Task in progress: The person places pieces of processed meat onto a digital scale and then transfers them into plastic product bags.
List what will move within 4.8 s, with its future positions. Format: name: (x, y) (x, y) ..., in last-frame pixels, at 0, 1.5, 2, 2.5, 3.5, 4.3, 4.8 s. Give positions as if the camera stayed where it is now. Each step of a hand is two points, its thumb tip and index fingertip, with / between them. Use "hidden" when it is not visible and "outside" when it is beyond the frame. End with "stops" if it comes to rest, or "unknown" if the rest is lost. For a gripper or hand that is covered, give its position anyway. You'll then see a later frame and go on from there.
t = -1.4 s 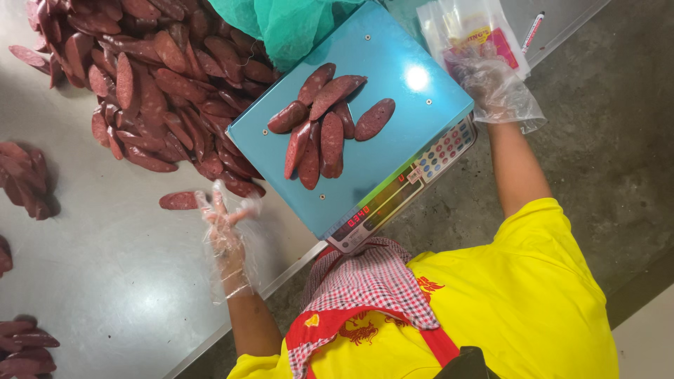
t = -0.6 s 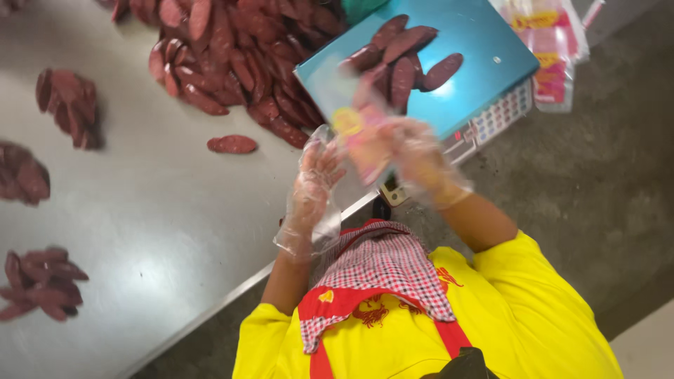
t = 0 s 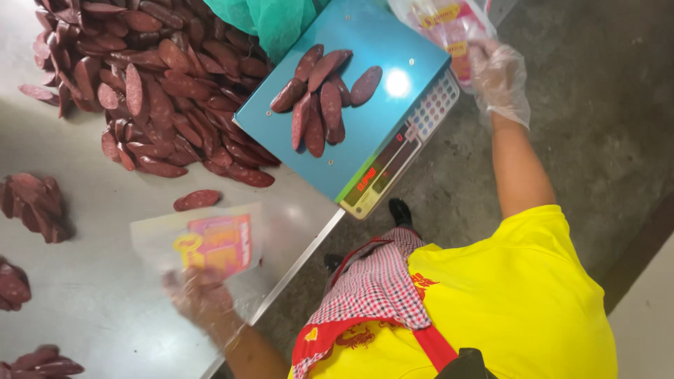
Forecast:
clear plastic bag with pink label: (205, 244) (207, 288) (260, 232) (260, 255) (268, 242) (269, 244) (281, 228)
oval sausage slice: (327, 68) (327, 68) (327, 68) (332, 70) (295, 226) hidden hidden
oval sausage slice: (300, 121) (300, 121) (300, 121) (300, 121) (300, 121) (300, 121) (331, 106)
left hand: (193, 270)/(174, 271) (234, 287)/(223, 286) (288, 245)/(283, 235) (286, 262)/(278, 253) (283, 234)/(278, 223) (290, 236)/(282, 225) (309, 234)/(290, 212)
right hand: (471, 46)/(466, 42) (367, 125)/(356, 116) (364, 77)/(359, 69) (353, 74)/(339, 67) (315, 231)/(305, 222) (315, 245)/(308, 244) (335, 121)/(354, 83)

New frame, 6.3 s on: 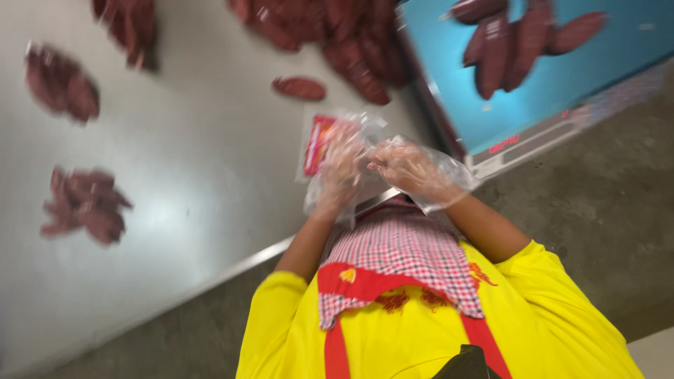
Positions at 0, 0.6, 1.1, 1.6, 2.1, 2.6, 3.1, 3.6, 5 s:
clear plastic bag with pink label: (333, 146) (342, 149) (340, 151) (339, 151) (336, 147) (340, 144) (340, 147) (337, 146) (343, 137)
oval sausage slice: (492, 61) (492, 61) (492, 61) (483, 60) (383, 150) hidden hidden hidden hidden
oval sausage slice: (529, 44) (517, 85) hidden hidden hidden hidden hidden hidden hidden
oval sausage slice: hidden hidden (521, 67) (521, 67) (521, 67) (521, 67) (521, 67) (477, 111) hidden
left hand: (358, 159)/(359, 139) (361, 153)/(364, 140) (371, 154)/(376, 136) (352, 150)/(356, 140) (362, 147)/(355, 127) (375, 151)/(367, 122) (371, 149)/(363, 123) (372, 168)/(357, 136) (378, 151)/(367, 125)
right hand: (377, 162)/(374, 152) (503, 95)/(506, 82) (379, 153)/(363, 142) (477, 75)/(506, 51) (395, 169)/(390, 138) (385, 145)/(384, 137) (407, 129)/(404, 123) (465, 121)/(469, 110) (535, 32)/(540, 13)

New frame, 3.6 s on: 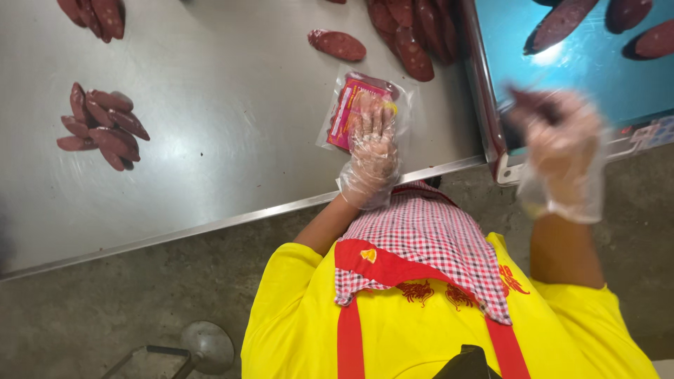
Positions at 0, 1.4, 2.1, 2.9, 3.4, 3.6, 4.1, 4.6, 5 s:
oval sausage slice: (654, 41) (654, 41) (654, 41) (452, 156) hidden hidden hidden hidden hidden
oval sausage slice: (559, 24) (559, 24) (559, 24) (559, 24) (559, 24) (559, 24) (595, 13) (421, 141) hidden
left hand: (394, 145)/(386, 106) (405, 128)/(399, 97) (400, 120)/(397, 91) (408, 115)/(406, 92) (409, 117)/(408, 92) (408, 116)/(409, 94) (402, 135)/(386, 89) (404, 120)/(399, 93) (401, 119)/(400, 95)
right hand: (514, 113)/(521, 102) (629, 21)/outside (406, 137)/(399, 120) (457, 154)/(452, 147) (405, 106)/(394, 101) (402, 103)/(394, 98) (574, 1)/outside (426, 143)/(420, 133) (400, 121)/(393, 115)

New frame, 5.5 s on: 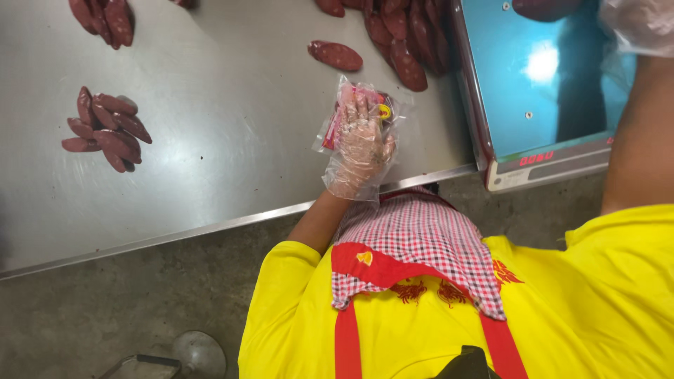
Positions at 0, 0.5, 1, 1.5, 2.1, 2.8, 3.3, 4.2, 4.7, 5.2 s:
clear plastic bag with pink label: (356, 119) (359, 113) (365, 117) (368, 122) (366, 120) (361, 119) (371, 156) (359, 154) (351, 165) (382, 145)
oval sausage slice: (546, 8) (546, 8) (546, 8) (512, 26) (416, 140) hidden hidden hidden hidden hidden
left hand: (392, 138)/(369, 93) (387, 135)/(371, 103) (397, 137)/(390, 102) (403, 144)/(389, 100) (399, 134)/(397, 102) (404, 128)/(404, 99) (333, 131)/(338, 129) (352, 160)/(351, 143) (325, 159)/(322, 165) (361, 166)/(354, 133)
right hand: (583, 10)/(590, 7) (480, 149)/(476, 138) (390, 143)/(390, 142) (478, 60)/outside (424, 146)/(413, 126) (397, 160)/(392, 154) (411, 168)/(405, 163) (364, 147)/(362, 140) (360, 149)/(354, 149) (383, 111)/(389, 123)

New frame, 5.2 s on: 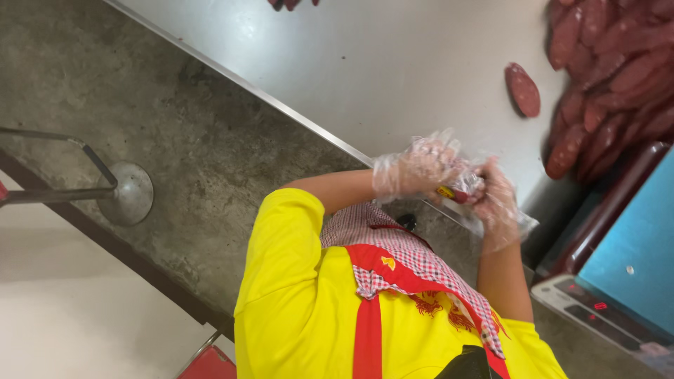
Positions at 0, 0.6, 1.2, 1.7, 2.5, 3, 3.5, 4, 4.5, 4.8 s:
clear plastic bag with pink label: (459, 185) (279, 97) outside outside stops
speckled oval sausage slice: (522, 89) (522, 89) (522, 89) (522, 89) (522, 89) (522, 89) (473, 92) (455, 113) (564, 203) (541, 175)
small heap of sausage slices: outside outside (187, 47) (40, 19) outside outside stops
handful of sausage slices: hidden hidden hidden hidden hidden hidden hidden hidden (555, 92) (519, 138)
left hand: (436, 187)/(462, 160) (268, 89)/(272, 87) (62, 220)/(66, 210) outside outside (475, 145)/(493, 110) outside outside (597, 97)/(615, 72) (546, 146)/(552, 125)
right hand: (487, 161)/(479, 173) (357, 162)/(409, 111) (227, 62)/(233, 9) (109, 57)/outside (353, 119)/(354, 102) (418, 168)/(433, 156) (451, 132)/(486, 104) (455, 134)/(486, 109) (569, 199)/(619, 198) (554, 177)/(582, 171)

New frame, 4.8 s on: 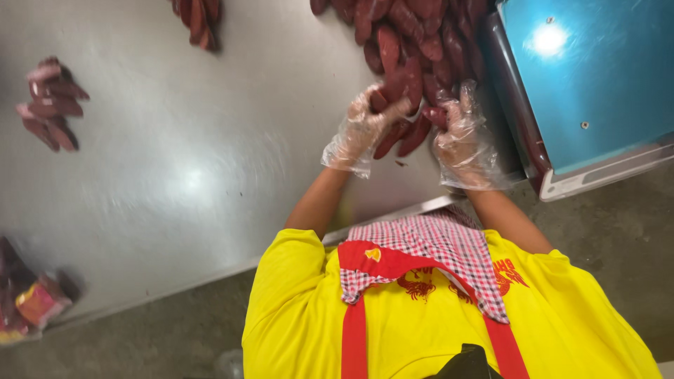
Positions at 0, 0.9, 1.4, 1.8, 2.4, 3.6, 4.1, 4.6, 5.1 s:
speckled oval sausage slice: (436, 117) (371, 113) (558, 58) (583, 45) (583, 45) (583, 45) (583, 45) hidden hidden
handful of sausage slices: (398, 111) (355, 129) (355, 129) (355, 129) (355, 129) (368, 121) (380, 117) (604, 9) (586, 44)
left hand: (404, 110)/(394, 94) (263, 113)/(258, 107) (359, 56)/(354, 37) (354, 65)/(342, 35) (342, 81)/(338, 63) (364, 146)/(361, 92) (380, 117)/(372, 97) (593, 5)/outside outside
right hand: (438, 114)/(447, 94) (372, 121)/(363, 105) (553, 59)/(561, 51) (413, 90)/(421, 67) (412, 115)/(411, 87) (379, 140)/(372, 106) (383, 132)/(392, 90) outside outside

